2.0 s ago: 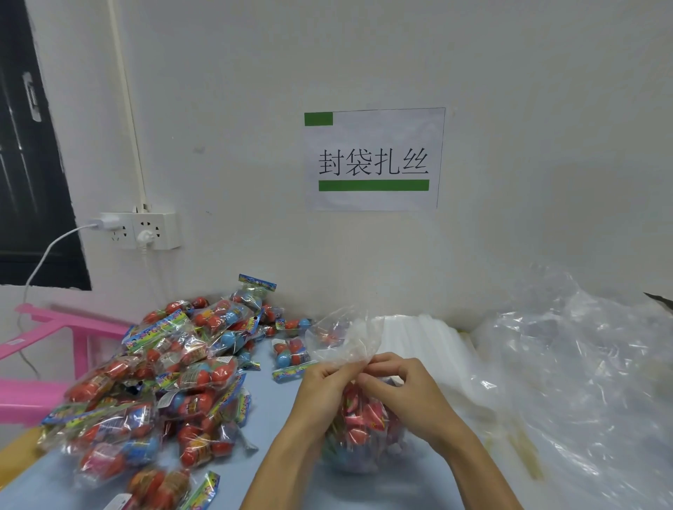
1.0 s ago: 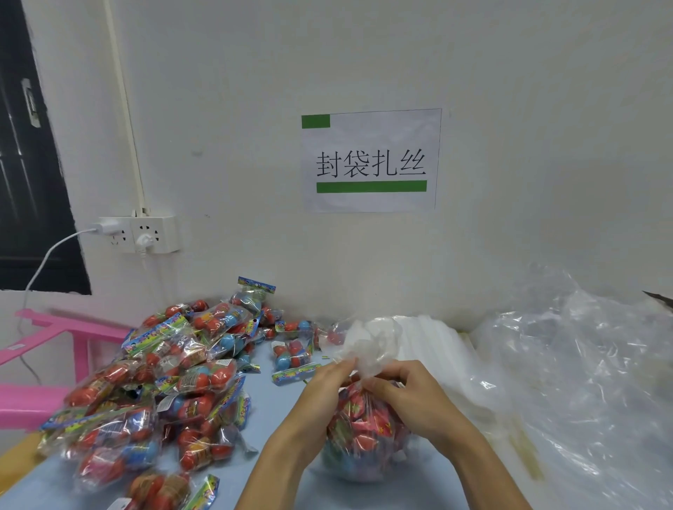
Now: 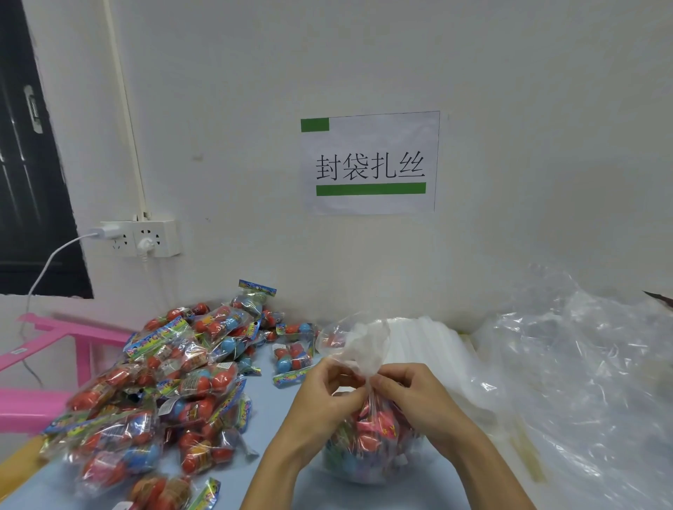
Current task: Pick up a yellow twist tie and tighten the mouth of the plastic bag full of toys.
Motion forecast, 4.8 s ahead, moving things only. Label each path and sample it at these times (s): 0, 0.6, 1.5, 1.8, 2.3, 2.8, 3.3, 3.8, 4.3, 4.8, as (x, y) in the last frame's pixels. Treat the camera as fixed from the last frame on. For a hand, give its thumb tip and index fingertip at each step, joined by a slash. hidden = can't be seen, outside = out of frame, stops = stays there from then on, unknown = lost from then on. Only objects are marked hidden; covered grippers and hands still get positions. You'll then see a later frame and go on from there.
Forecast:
left hand: (371, 387)/(362, 370) (373, 385)/(363, 388) (381, 378)/(382, 381) (376, 369)/(382, 379) (366, 369)/(374, 373) (361, 372)/(371, 371) (369, 375)/(367, 364) (371, 375)/(351, 357) (371, 384)/(353, 363) (368, 376)/(370, 375)
right hand: (371, 376)/(362, 393) (372, 369)/(365, 390) (380, 361)/(368, 380) (377, 362)/(363, 377) (373, 369)/(365, 377) (370, 370)/(362, 377) (370, 368)/(364, 373) (371, 366)/(366, 368) (369, 368)/(360, 375) (369, 369)/(359, 375)

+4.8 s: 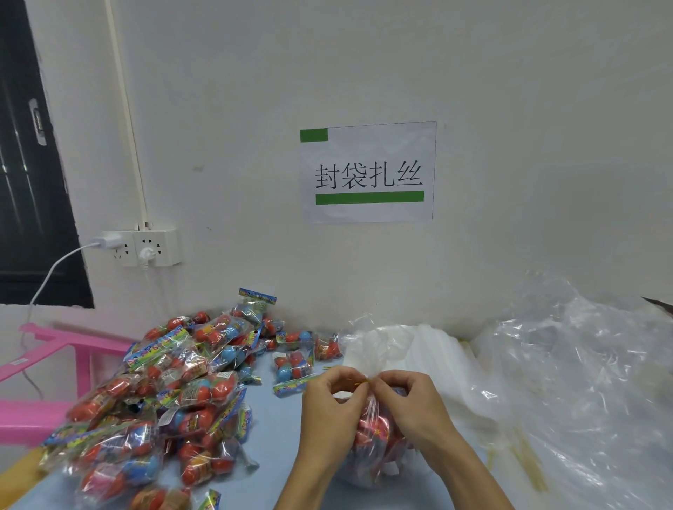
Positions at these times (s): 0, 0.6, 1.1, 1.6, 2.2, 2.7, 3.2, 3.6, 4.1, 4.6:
left hand: (368, 384)/(370, 384) (364, 384)/(380, 378) (365, 374)/(365, 393) (350, 381)/(357, 386) (356, 370)/(362, 390) (350, 374)/(362, 383) (355, 377)/(361, 373) (355, 378)/(366, 377) (352, 371)/(367, 380) (362, 381)/(367, 386)

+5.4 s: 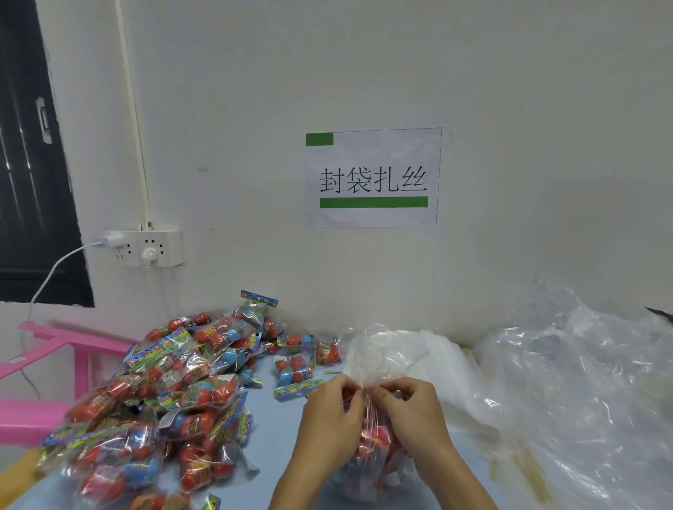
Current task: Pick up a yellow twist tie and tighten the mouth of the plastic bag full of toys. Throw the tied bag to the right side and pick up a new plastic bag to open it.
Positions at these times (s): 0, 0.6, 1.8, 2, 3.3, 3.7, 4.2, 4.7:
clear plastic bag full of colorful toys: (373, 446) (371, 446) (371, 448) (370, 448) (393, 404) (369, 399) (379, 399) (578, 302)
left hand: (361, 383)/(367, 392) (368, 395)/(366, 401) (359, 393)/(367, 404) (363, 393)/(367, 401) (362, 370)/(330, 361) (340, 359)/(346, 364) (347, 363)/(344, 377) (350, 384)/(369, 412)
right hand: (368, 388)/(365, 391) (370, 390)/(367, 391) (371, 392)/(365, 391) (371, 393)/(366, 391) (416, 366)/(416, 365) (392, 370)/(388, 373) (396, 375)/(394, 367) (604, 308)/(600, 322)

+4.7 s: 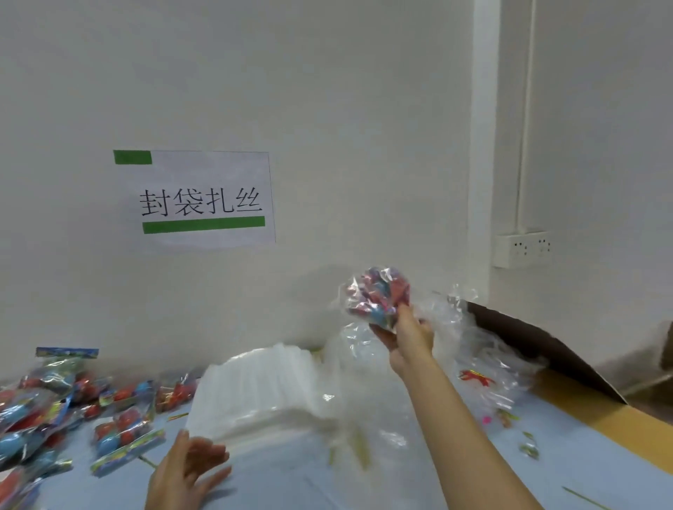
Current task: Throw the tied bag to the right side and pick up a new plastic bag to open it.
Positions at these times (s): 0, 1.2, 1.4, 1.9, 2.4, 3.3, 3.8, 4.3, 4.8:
empty clear plastic bag: (384, 452) (384, 452) (384, 452) (384, 452) (382, 482) (293, 470) (251, 478) (249, 467) (251, 466)
left hand: (187, 425)/(211, 448) (210, 452)/(225, 462) (233, 463)/(246, 471) (271, 482)/(280, 457) (267, 481)/(277, 459) (246, 431)/(266, 450) (215, 439)/(227, 442) (179, 431)/(198, 429) (220, 453)/(213, 443)
right hand: (393, 298)/(393, 309) (315, 439)/(306, 430) (316, 458)/(317, 440) (325, 441)/(304, 429) (368, 468)/(360, 437) (254, 479)/(233, 477) (261, 459)/(245, 440) (288, 424)/(306, 398) (304, 421)/(299, 427)

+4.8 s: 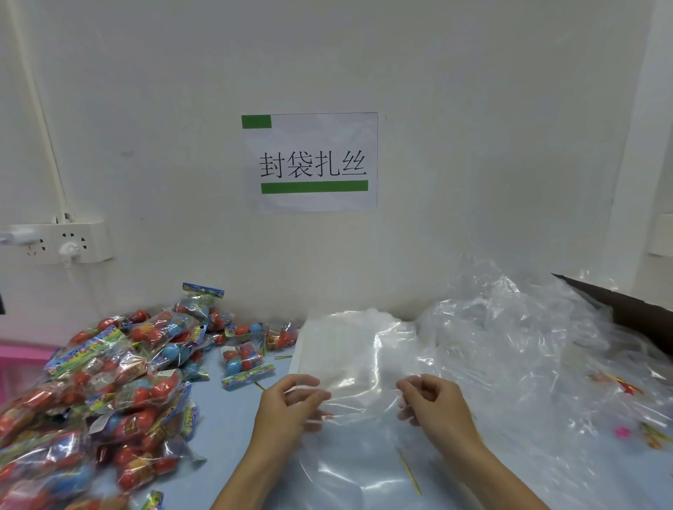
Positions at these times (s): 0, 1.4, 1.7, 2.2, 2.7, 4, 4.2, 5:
empty clear plastic bag: (357, 412) (346, 423) (346, 423) (346, 424) (344, 424) (329, 418) (327, 426) (338, 431)
left hand: (325, 395)/(318, 385) (288, 365)/(293, 371) (287, 366)/(293, 376) (294, 372)/(288, 367) (284, 364)/(291, 372) (277, 388)/(269, 390) (272, 383)/(272, 399) (344, 415)/(346, 399)
right hand: (402, 384)/(397, 389) (398, 405)/(391, 410) (395, 401)/(391, 408) (396, 403)/(391, 409) (400, 390)/(392, 392) (383, 430)/(377, 435) (394, 421)/(375, 413) (349, 440)/(345, 440)

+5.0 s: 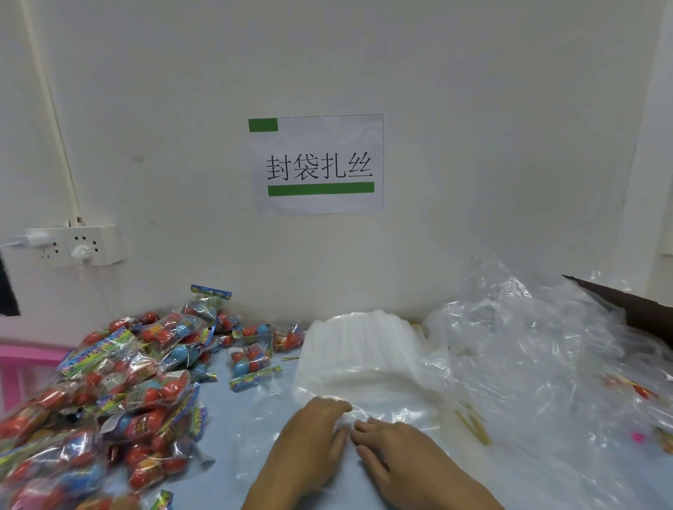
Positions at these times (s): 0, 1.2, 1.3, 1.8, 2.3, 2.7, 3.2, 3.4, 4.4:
empty clear plastic bag: (345, 433) (354, 439) (356, 439) (348, 442) (343, 440) (335, 438) (342, 424) (345, 421) (347, 407)
left hand: (351, 417)/(353, 401) (336, 406)/(345, 413) (341, 402)/(344, 401) (312, 410)/(291, 409) (291, 391)/(297, 392) (295, 388)/(275, 403) (331, 393)/(306, 362) (336, 397)/(308, 374) (360, 407)/(367, 377)
right hand: (357, 442)/(353, 442) (383, 419)/(379, 425) (392, 417)/(373, 412) (393, 413)/(393, 419) (390, 407)/(389, 411) (403, 394)/(387, 382) (359, 410)/(355, 383) (364, 412)/(361, 409) (370, 417)/(360, 400)

